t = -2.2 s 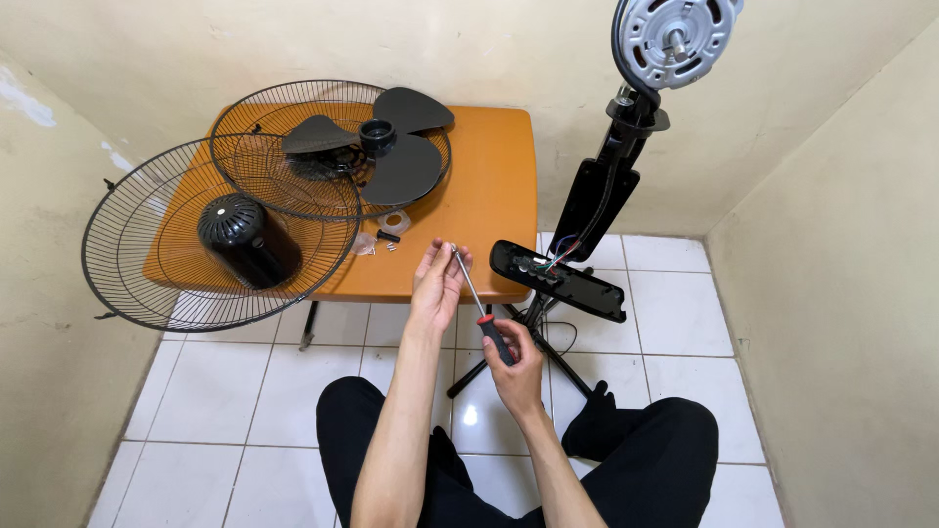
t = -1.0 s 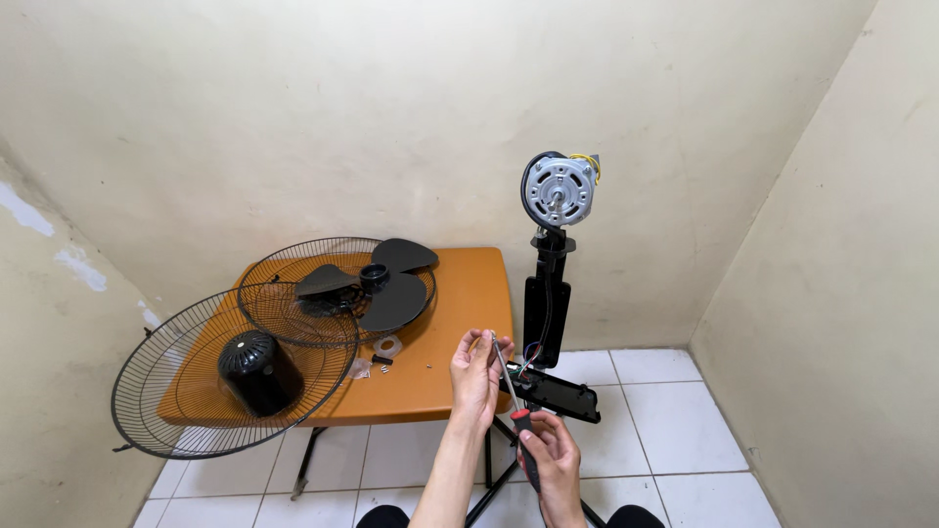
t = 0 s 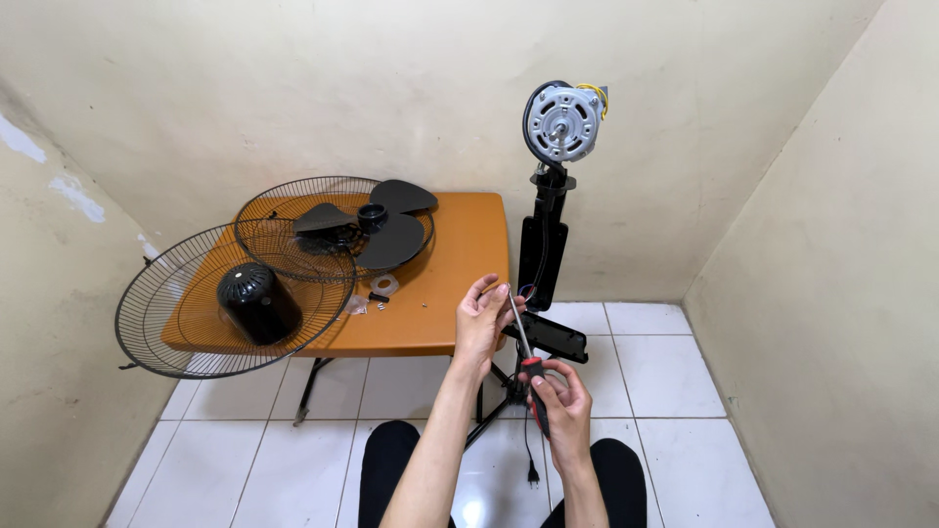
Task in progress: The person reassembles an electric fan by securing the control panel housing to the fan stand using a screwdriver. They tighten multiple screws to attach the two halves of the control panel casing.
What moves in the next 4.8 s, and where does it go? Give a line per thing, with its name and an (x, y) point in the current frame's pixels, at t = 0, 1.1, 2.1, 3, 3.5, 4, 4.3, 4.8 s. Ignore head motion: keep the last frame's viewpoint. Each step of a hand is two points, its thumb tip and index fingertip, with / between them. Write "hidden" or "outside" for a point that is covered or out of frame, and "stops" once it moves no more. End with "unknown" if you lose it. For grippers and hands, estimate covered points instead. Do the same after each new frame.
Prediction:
black and red screwdriver: (531, 362) (563, 349) (561, 335) (569, 330) stops
black control panel cover: (544, 334) (518, 323) (523, 326) (514, 320) stops
left hand: (502, 285)/(497, 276) (507, 306)/(503, 307) (517, 311)/(509, 308) (515, 310)/(503, 302) (517, 309)/(500, 293) (520, 311)/(505, 294) stops
right hand: (533, 378)/(538, 364) (566, 370)/(572, 347) (572, 355)/(566, 333) (583, 349)/(577, 328) (587, 344)/(576, 325) stops

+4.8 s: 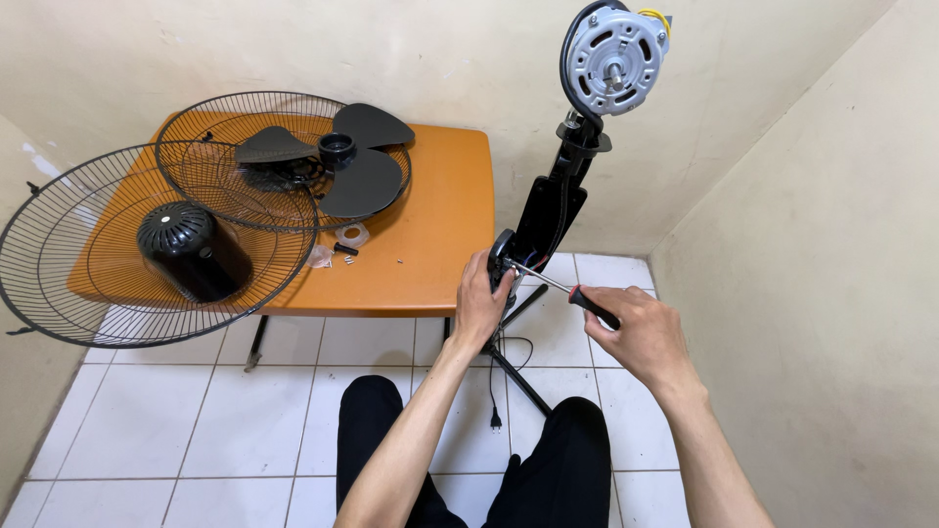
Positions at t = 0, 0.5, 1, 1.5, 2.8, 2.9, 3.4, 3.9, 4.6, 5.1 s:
black and red screwdriver: (574, 293) (576, 294) (578, 300) (572, 303) (561, 298) (553, 296) (536, 289) (525, 301) (527, 276) (527, 279)
black control panel cover: (500, 280) (501, 281) (502, 282) (501, 280) (494, 263) (490, 265) (472, 281) (465, 288) (470, 286) (480, 267)
left hand: (511, 271)/(497, 249) (512, 271)/(498, 249) (514, 273)/(500, 250) (513, 272)/(499, 239) (503, 263)/(494, 236) (497, 265)/(489, 241) (474, 265)/(461, 241) (464, 268)/(447, 249) (470, 259)/(444, 236) (483, 243)/(468, 218)
right hand: (591, 314)/(583, 294) (589, 316)/(593, 295) (584, 322)/(596, 304) (577, 324)/(586, 302) (567, 301)/(570, 304) (554, 307)/(568, 297) (543, 290)/(541, 295) (524, 292)/(526, 309) (527, 269)/(537, 292) (532, 279)/(544, 281)

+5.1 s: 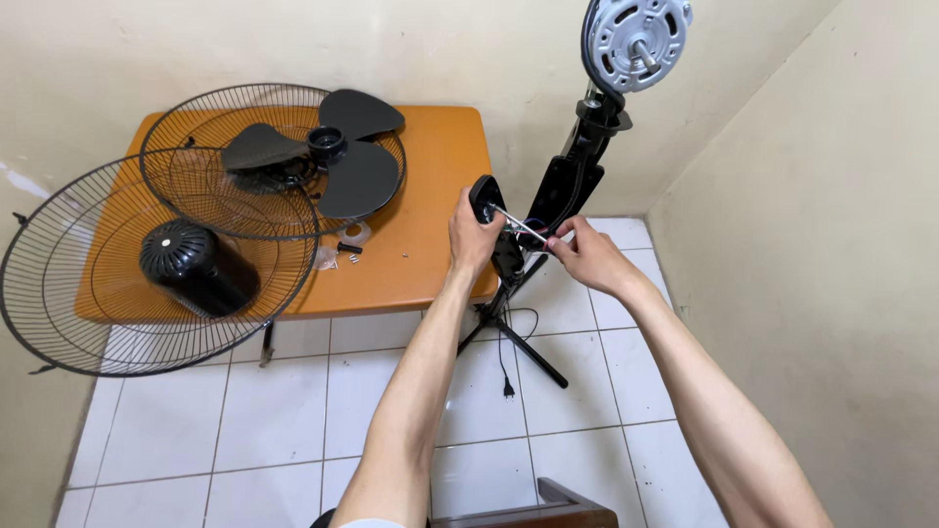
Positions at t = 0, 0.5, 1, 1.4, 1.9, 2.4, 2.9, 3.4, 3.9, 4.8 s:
black and red screwdriver: (546, 242) (585, 238) (589, 238) (590, 238) (588, 236) (587, 234) (584, 235) (589, 233) stops
black control panel cover: (497, 235) (514, 234) (517, 240) stops
left hand: (498, 211)/(480, 187) (518, 222)/(504, 195) (521, 222)/(505, 193) stops
right hand: (552, 241)/(563, 243) (593, 250)/(595, 242) (596, 253)/(596, 235) (596, 254)/(600, 238) (593, 255)/(598, 234) (591, 249)/(590, 235) (592, 243)/(593, 237) (595, 243)/(595, 237) (594, 246)/(595, 236) (597, 238)/(596, 240)

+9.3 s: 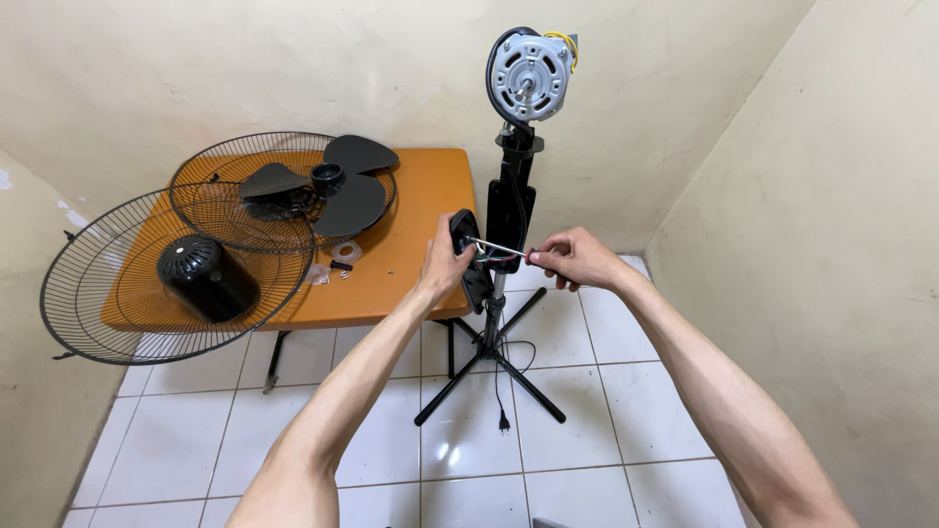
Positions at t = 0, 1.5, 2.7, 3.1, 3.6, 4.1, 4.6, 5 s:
right hand: (532, 258)/(539, 264) (542, 255)/(542, 243) (538, 257)/(533, 233) (537, 254)/(537, 246) (537, 263)/(538, 249) (544, 265)/(545, 238) stops

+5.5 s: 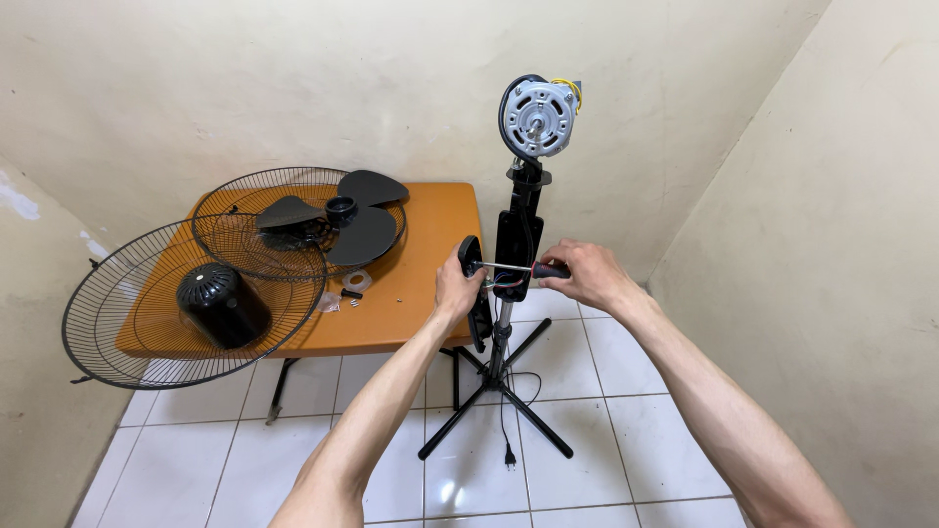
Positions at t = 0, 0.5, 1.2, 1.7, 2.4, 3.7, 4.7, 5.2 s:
black and red screwdriver: (531, 270) (530, 271) (528, 271) (510, 274) (506, 270) (512, 273) (497, 269) (491, 275)
black control panel cover: (477, 293) (476, 293) (481, 294) (478, 303) (464, 302) (468, 316) (480, 328) (474, 325)
left hand: (484, 269)/(470, 240) (484, 269)/(474, 243) (484, 273)/(470, 246) (485, 277)/(466, 251) (466, 273)/(452, 243) (445, 259)/(450, 255) (453, 274)/(448, 269) (444, 274)/(437, 267)
right hand: (542, 284)/(544, 266) (540, 283)/(543, 271) (533, 284)/(543, 270) (512, 287)/(521, 278) (524, 291)/(520, 268) (531, 285)/(536, 269) (522, 273)/(510, 258) (518, 283)/(501, 266)

